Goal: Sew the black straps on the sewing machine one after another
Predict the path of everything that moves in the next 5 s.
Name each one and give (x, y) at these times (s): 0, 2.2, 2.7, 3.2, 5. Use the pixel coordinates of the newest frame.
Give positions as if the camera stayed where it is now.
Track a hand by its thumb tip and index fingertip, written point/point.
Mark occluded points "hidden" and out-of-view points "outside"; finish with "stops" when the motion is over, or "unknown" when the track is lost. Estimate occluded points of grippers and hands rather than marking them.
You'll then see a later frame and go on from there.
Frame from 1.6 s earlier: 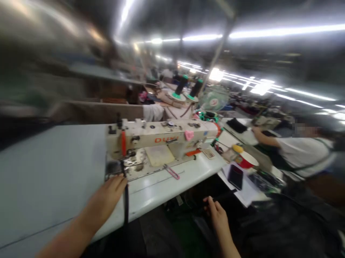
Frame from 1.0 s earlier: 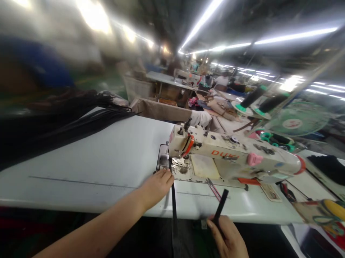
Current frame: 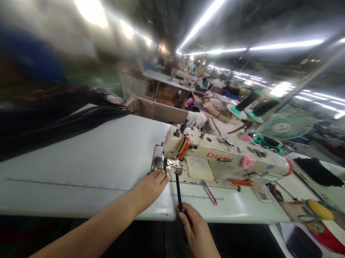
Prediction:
black strap: (165, 165) (162, 150) (161, 133) (143, 135) hidden
black strap: (179, 195) (165, 176) (168, 192) (168, 192) (166, 162)
pink thread snips: (209, 193) (209, 193) (199, 191) (198, 187) (162, 187)
left hand: (161, 181)/(167, 180) (164, 149)/(167, 147) (163, 144)/(162, 145) (146, 146)/(143, 149) unknown
right hand: (180, 212)/(176, 207) (166, 186)/(165, 175) (196, 185)/(196, 181) (199, 187)/(195, 190) (165, 188)/(165, 174)

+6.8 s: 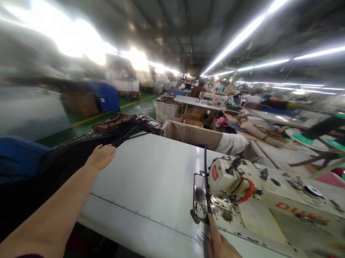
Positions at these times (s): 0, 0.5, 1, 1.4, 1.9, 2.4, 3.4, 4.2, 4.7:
black strap: (207, 195) (208, 195) (208, 202) (208, 207) (211, 146) (212, 146) (203, 155) (178, 168) (196, 175)
pink thread snips: (206, 239) (207, 239) (203, 240) (209, 250) (211, 255) (210, 256) (209, 256) (209, 256) outside
left hand: (113, 151)/(116, 149) (116, 156)/(119, 150) (173, 207)/(177, 189) (199, 221)/(210, 215) (195, 211)/(208, 205) (193, 209)/(208, 204) (203, 191)/(204, 189) (199, 202)/(200, 200) (207, 218)/(207, 212)

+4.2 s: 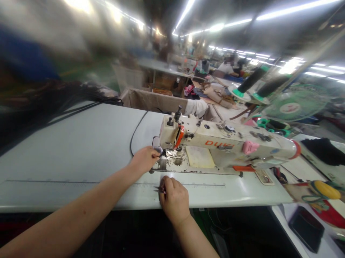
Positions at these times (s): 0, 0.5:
black strap: (135, 133) (154, 136)
pink thread snips: (161, 189) (173, 188)
left hand: (157, 157)/(159, 156) (164, 167)/(165, 163)
right hand: (166, 187)/(163, 181) (171, 182)/(165, 180)

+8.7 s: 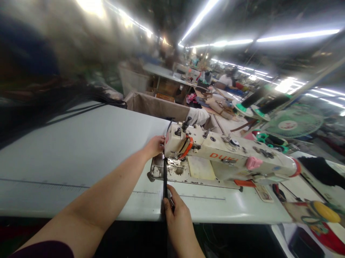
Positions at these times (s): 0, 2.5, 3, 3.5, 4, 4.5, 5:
black strap: (169, 127) (39, 123) hidden hidden hidden hidden hidden
black strap: (165, 183) (166, 157) (166, 158) (166, 158) (165, 164) (165, 176) (165, 184)
pink thread snips: (171, 199) (162, 187) (162, 186) (162, 186) (160, 189) (170, 194) (176, 191)
left hand: (166, 147)/(169, 146) outside unknown
right hand: (167, 199)/(165, 184) (167, 186)/(165, 172) (167, 187)/(165, 172) (167, 187)/(165, 172) (166, 191)/(164, 173) (168, 190)/(170, 177) (178, 190)/(176, 180)

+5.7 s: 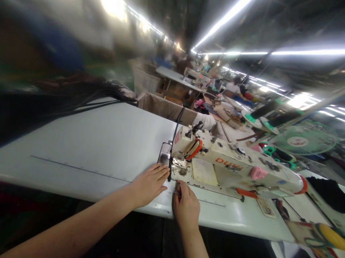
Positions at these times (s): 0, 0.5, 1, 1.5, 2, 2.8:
black strap: (171, 163) (181, 118) (182, 117) (184, 115) (171, 123) (147, 136)
left hand: (168, 187)/(171, 173) (168, 175)/(172, 166) (167, 173)/(171, 164) (170, 154)/(174, 153) unknown

